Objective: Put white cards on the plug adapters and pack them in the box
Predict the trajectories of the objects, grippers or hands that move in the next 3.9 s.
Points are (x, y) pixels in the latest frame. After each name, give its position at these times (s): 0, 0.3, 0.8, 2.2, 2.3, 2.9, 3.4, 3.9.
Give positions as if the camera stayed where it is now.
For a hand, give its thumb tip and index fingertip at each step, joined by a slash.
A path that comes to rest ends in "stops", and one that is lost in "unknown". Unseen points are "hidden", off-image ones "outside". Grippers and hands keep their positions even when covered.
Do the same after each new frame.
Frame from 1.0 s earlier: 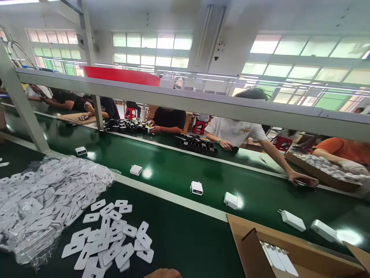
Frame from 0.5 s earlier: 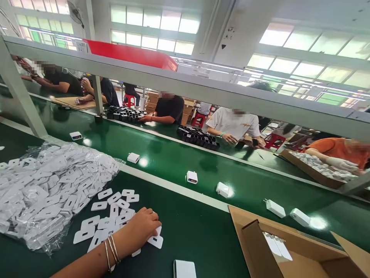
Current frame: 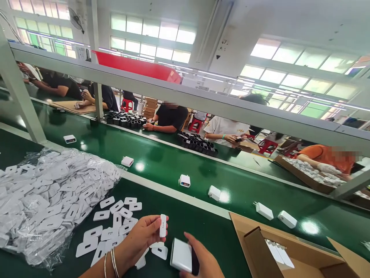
white plug adapter: (182, 255) (174, 239) (172, 241) (165, 242) (168, 241) (168, 253) (164, 243) (167, 257)
white slotted card: (163, 225) (159, 231) (158, 238) hidden hidden hidden hidden hidden
left hand: (163, 216)/(169, 222) (165, 222)/(168, 224) (170, 228)/(171, 229) (166, 255)/(169, 233) (167, 257)/(169, 230) (162, 269)/(174, 240) (162, 261)/(164, 230) (163, 277)/(168, 240)
right hand: (188, 270)/(181, 236) (174, 247)/(173, 225) (173, 254)/(172, 231) (165, 261)/(167, 231) (163, 271)/(167, 233) (168, 270)/(169, 234) (169, 262)/(172, 232) (173, 277)/(176, 242)

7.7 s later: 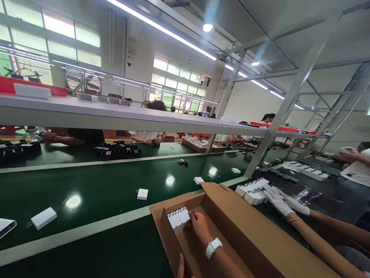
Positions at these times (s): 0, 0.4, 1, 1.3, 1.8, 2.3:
white plug adapter: (187, 215) (180, 207) stops
white plug adapter: (142, 194) (142, 194) (99, 196) (31, 252) outside outside
right hand: (185, 210)/(185, 217) (176, 191)/(175, 192) (114, 188)/(118, 185) (86, 236)/(101, 218) outside/(60, 272) outside/(55, 277)

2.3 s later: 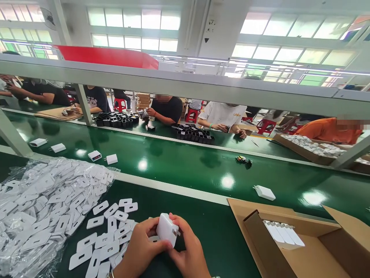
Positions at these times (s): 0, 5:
white plug adapter: (265, 192) outside
left hand: (170, 238)/(170, 223) outside/(188, 274)

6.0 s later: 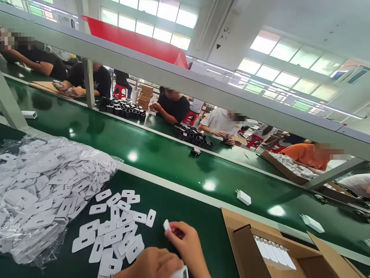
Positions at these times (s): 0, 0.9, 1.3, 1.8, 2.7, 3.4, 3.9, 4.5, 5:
white plug adapter: (180, 273) (167, 244) (168, 247) (174, 267) (177, 252) (179, 260) (175, 252) outside (193, 259)
white slotted card: (167, 226) (176, 240) (176, 243) hidden hidden hidden hidden hidden hidden
left hand: outside/(181, 255) (158, 246)/(174, 229) (159, 247)/(175, 232) (165, 262)/(181, 249) (174, 263)/(176, 239) (162, 266)/(180, 242) (167, 265)/(174, 235) outside/(189, 276) outside/(178, 233)
right hand: (168, 232)/(166, 229) (175, 246)/(172, 239) (174, 247)/(171, 242) (186, 262)/(176, 252) (176, 268)/(170, 239) (188, 277)/(179, 239) (173, 270)/(177, 246) outside (199, 274)/(187, 240)

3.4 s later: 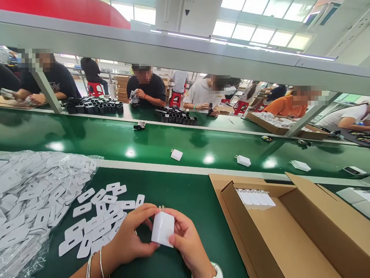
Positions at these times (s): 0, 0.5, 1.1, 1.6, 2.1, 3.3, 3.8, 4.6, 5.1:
white plug adapter: (163, 229) (160, 223) (159, 258) (173, 223) (159, 241) outside outside (167, 267) (165, 258)
left hand: (150, 238)/(162, 213) (154, 236)/(159, 208) (155, 272)/(168, 238) (156, 245)/(160, 206) (155, 249)/(159, 218) (160, 277)/(170, 266) outside/(168, 269) outside/(169, 247) (167, 267)/(176, 249)
right hand: (169, 240)/(163, 211) (159, 238)/(161, 217) (168, 242)/(150, 250) (177, 234)/(169, 209) (152, 261)/(161, 222) unknown

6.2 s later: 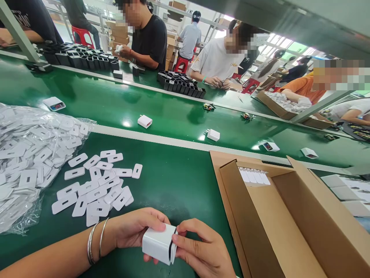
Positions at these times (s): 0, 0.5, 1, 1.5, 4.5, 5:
white plug adapter: (158, 243) (159, 241) (163, 224) (175, 245) hidden hidden
white plug adapter: (271, 147) (271, 147) (271, 147) (271, 147) (215, 133) (181, 150)
white slotted card: (174, 247) (172, 243) (179, 238) (185, 233) hidden hidden
white slotted card: (137, 171) (137, 171) (137, 171) (137, 171) hidden (145, 168)
left hand: (168, 228)/(170, 234) (168, 226)/(169, 232) (166, 215)/(174, 207) outside/(179, 221) unknown
right hand: (176, 251)/(168, 238) (175, 246)/(166, 235) (155, 260)/(173, 218) (176, 253)/(189, 237) (209, 129)/(210, 129) (183, 160)/(178, 146)

